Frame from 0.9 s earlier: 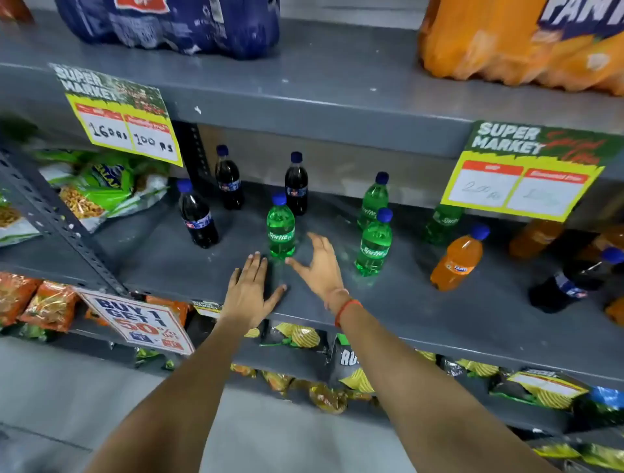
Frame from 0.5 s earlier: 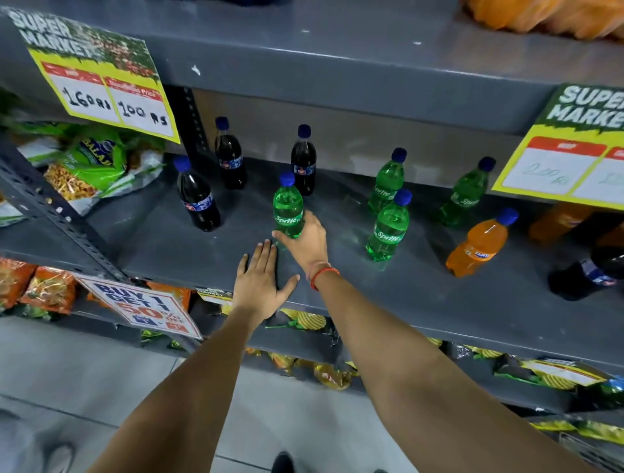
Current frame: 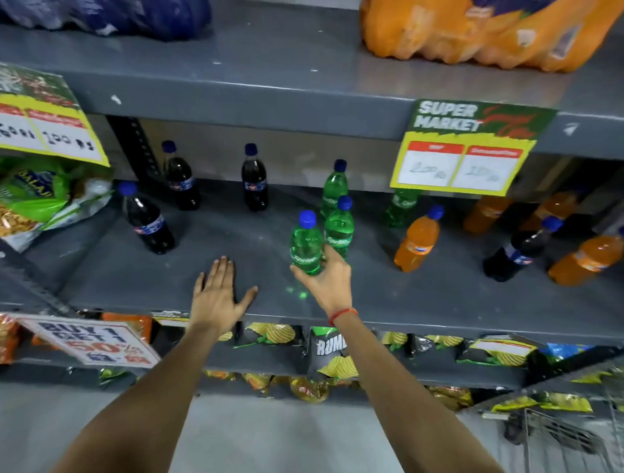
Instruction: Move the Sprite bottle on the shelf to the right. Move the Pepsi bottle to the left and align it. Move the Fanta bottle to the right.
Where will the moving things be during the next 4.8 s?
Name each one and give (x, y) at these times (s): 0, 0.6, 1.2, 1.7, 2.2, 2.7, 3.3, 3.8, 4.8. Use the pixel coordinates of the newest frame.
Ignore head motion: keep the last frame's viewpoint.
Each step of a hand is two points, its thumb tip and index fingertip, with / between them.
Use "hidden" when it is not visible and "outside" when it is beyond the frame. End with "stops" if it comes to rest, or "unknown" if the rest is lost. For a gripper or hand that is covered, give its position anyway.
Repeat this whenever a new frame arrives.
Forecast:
green Sprite bottle: (307, 246) (373, 253) stops
dark Pepsi bottle: (519, 253) (519, 253) (528, 248) (469, 281) (286, 240) (247, 220) stops
left hand: (254, 287)/(228, 259) (362, 307)/(332, 274) (372, 325)/(333, 279) (371, 326)/(336, 280) (267, 293)/(240, 262) (251, 288)/(228, 255) (249, 288)/(227, 255) (251, 288)/(228, 257) (368, 305)/(334, 270)
right hand: (293, 267)/(309, 255) (359, 280)/(379, 259) (497, 260)/(526, 260) (438, 291)/(461, 287) (269, 261)/(293, 252) (232, 238)/(257, 231) (239, 248)/(259, 234) (246, 252)/(269, 234) (397, 261)/(424, 254)

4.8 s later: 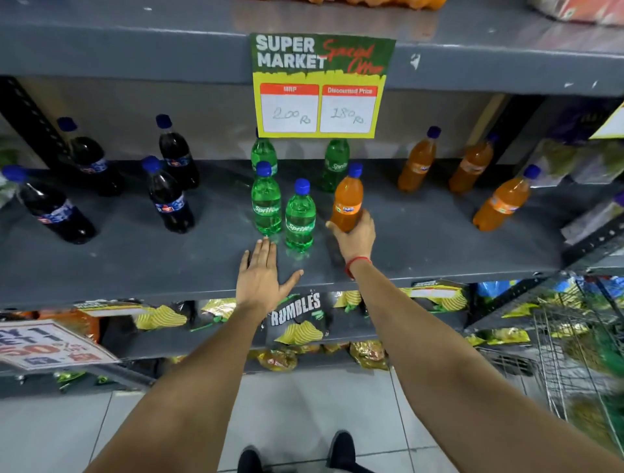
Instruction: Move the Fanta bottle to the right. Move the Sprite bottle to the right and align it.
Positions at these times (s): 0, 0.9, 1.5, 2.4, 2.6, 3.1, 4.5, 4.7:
green Sprite bottle: (300, 217) (300, 217) (300, 217) (300, 217) (301, 218) (337, 204) (343, 202) (343, 202)
orange Fanta bottle: (348, 200) (425, 198) (444, 201) stops
right hand: (327, 224)/(354, 215) (407, 220)/(420, 215) (418, 221)/(438, 214) (315, 250)/(335, 234) (282, 247)/(311, 223) (324, 227)/(340, 220) (328, 229)/(348, 216) (330, 229)/(347, 217)

